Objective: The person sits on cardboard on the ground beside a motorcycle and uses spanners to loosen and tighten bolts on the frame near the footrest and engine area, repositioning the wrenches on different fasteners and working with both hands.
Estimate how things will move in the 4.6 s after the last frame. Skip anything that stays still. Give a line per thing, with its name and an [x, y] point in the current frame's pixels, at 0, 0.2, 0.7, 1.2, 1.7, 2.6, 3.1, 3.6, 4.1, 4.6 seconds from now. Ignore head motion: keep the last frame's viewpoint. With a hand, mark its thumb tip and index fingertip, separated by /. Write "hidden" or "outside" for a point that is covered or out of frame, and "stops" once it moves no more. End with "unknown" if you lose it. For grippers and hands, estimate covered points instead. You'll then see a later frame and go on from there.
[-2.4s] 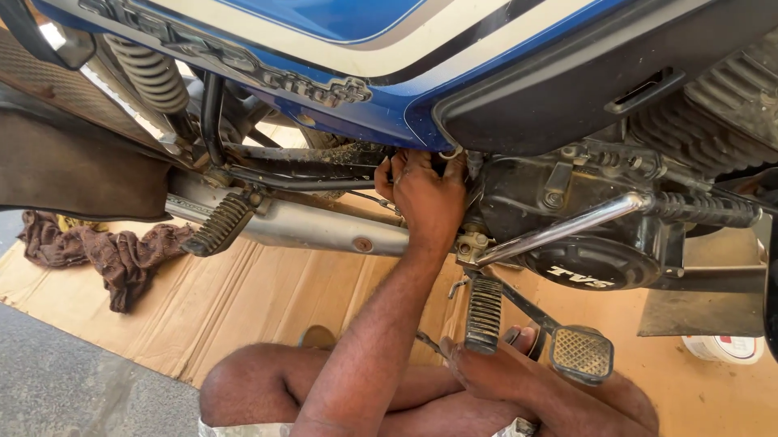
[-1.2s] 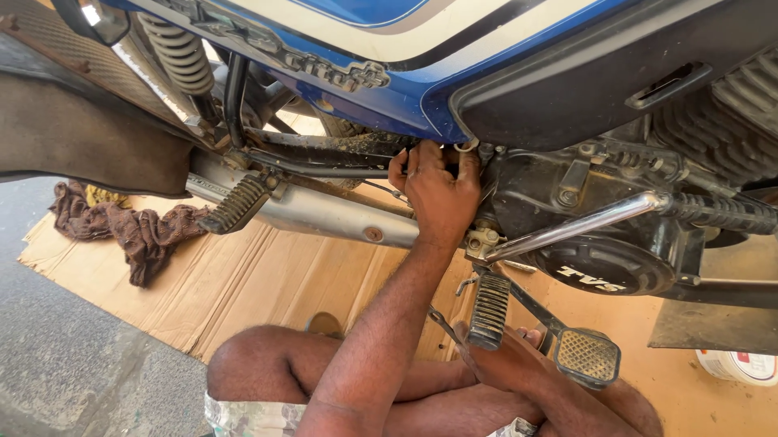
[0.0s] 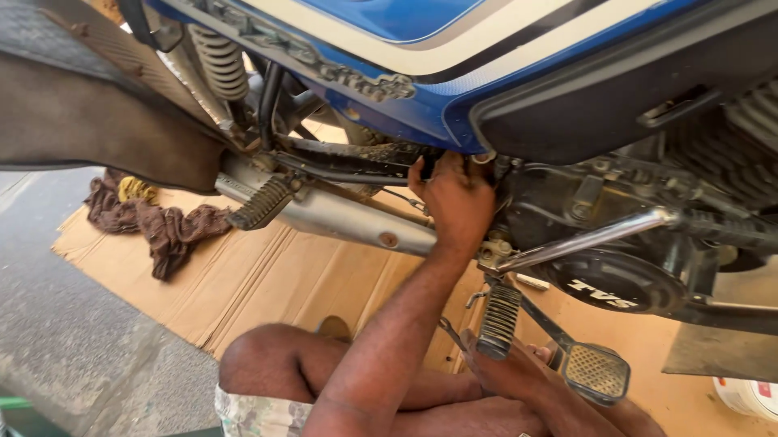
right hand: [471, 336]/[480, 363] [475, 358]/[485, 378] [466, 377]/[477, 382] [461, 350]/[468, 341] [460, 362]/[468, 357] [468, 357]/[474, 356] [469, 350]/[474, 353] stops

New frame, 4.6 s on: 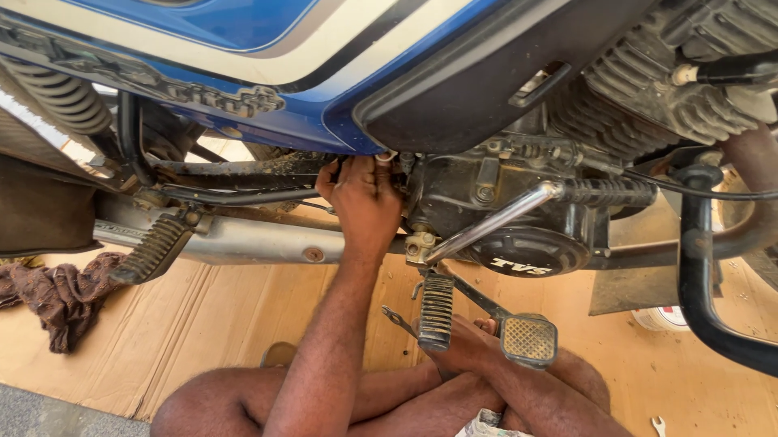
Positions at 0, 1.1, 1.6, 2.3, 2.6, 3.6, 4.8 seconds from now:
left hand: [383, 161]/[383, 159] [391, 164]/[385, 151] [388, 145]/[387, 145] [392, 144]/[370, 133] [385, 137]/[377, 145] [388, 143]/[377, 134] [388, 144]/[381, 149]

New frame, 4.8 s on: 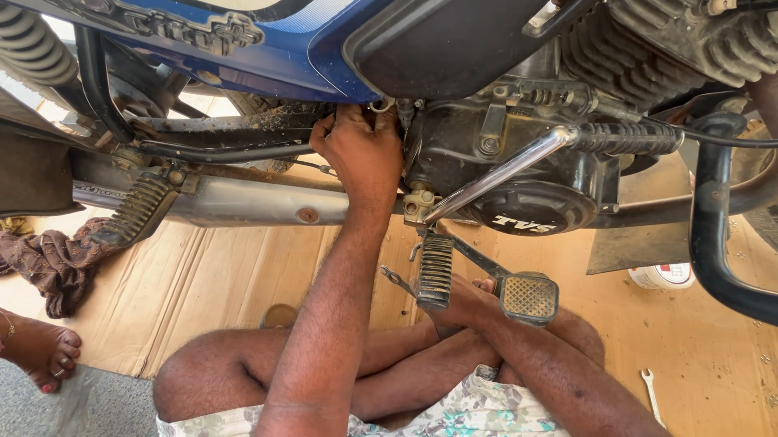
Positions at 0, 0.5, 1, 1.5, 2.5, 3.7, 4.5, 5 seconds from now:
flat dark metal spanner with holes: hidden [405, 288] [408, 307] [417, 243] [389, 170] [361, 150] [370, 150] [374, 151]
left hand: [386, 107]/[378, 113] [385, 114]/[381, 119] [400, 115]/[392, 114] [396, 130]/[396, 101] [379, 128]/[393, 97] [367, 127]/[396, 102] [382, 123]/[405, 92] [384, 122]/[401, 93]

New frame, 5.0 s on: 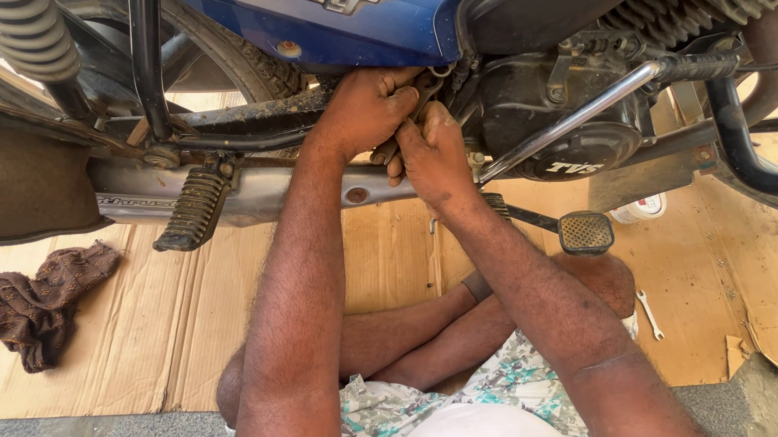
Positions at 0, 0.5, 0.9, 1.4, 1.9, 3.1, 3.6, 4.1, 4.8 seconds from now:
flat dark metal spanner with holes: [406, 123] [376, 107] [356, 104] [440, 127] [444, 121] [438, 120] [439, 120] [433, 118] [362, 93]
left hand: [412, 95]/[421, 67] [353, 96]/[362, 78] [337, 85]/[335, 76] [343, 86]/[337, 80] [345, 91]/[339, 85] [342, 96]/[341, 86] [340, 99]/[343, 88] [336, 103]/[342, 88] [321, 85]/[332, 73]
right hand: [401, 115]/[400, 121] [367, 88]/[352, 112] [345, 100]/[328, 119] [442, 137]/[421, 149] [449, 121]/[424, 131] [442, 128]/[418, 134] [443, 123]/[418, 130] [434, 120]/[411, 127] [365, 83]/[338, 102]

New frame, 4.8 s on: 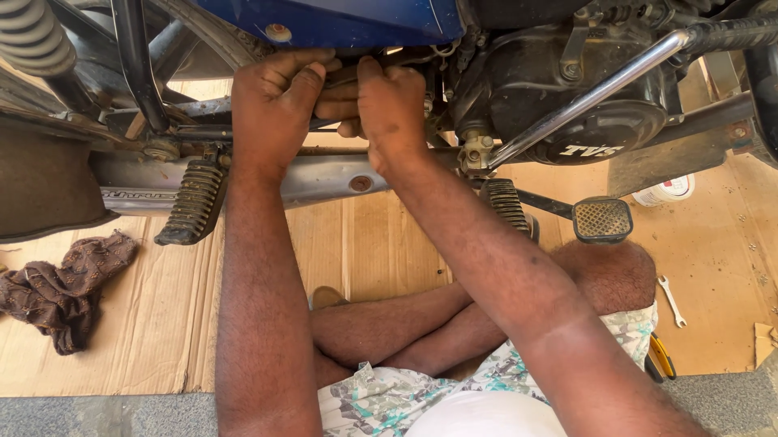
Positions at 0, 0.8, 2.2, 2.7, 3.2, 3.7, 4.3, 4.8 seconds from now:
flat dark metal spanner with holes: [365, 73] [444, 118] [435, 100] [443, 98] [441, 96] [370, 74] [378, 224] [445, 271]
left hand: [319, 65]/[331, 52] [330, 74]/[333, 66] [325, 82]/[335, 66] [325, 84]/[336, 67] [323, 84]/[335, 67] [293, 70]/[314, 51] [312, 64]/[313, 53] [454, 64]/[434, 61]
right hand: [367, 62]/[339, 83] [443, 120]/[419, 134] [438, 96]/[411, 108] [445, 99]/[417, 111] [443, 97]/[418, 109] [370, 63]/[339, 81] [371, 243]/[382, 260] [441, 279]/[452, 277]

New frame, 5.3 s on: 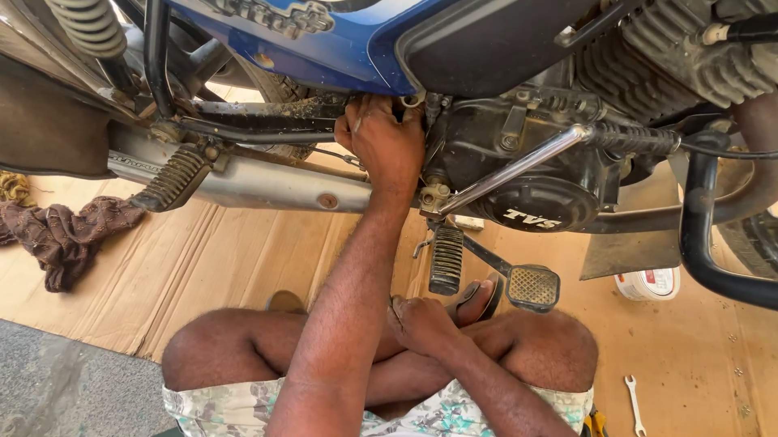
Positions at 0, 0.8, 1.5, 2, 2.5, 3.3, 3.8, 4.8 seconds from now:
flat dark metal spanner with holes: [397, 316] [400, 310] [397, 292] [408, 261] [406, 159] [364, 140] [358, 119] [319, 111]
left hand: [417, 107]/[398, 98] [418, 106]/[404, 100] [411, 106]/[406, 115] [409, 110]/[423, 94] [407, 98]/[414, 103] [394, 102]/[407, 124] [364, 129]/[375, 93] [316, 125]/[329, 105]
right hand: [389, 313]/[400, 311] [392, 307]/[402, 307] [394, 298]/[407, 302] [399, 282]/[399, 259] [401, 160]/[393, 165] [365, 132]/[348, 141] [345, 125]/[333, 127] [313, 175]/[325, 182]

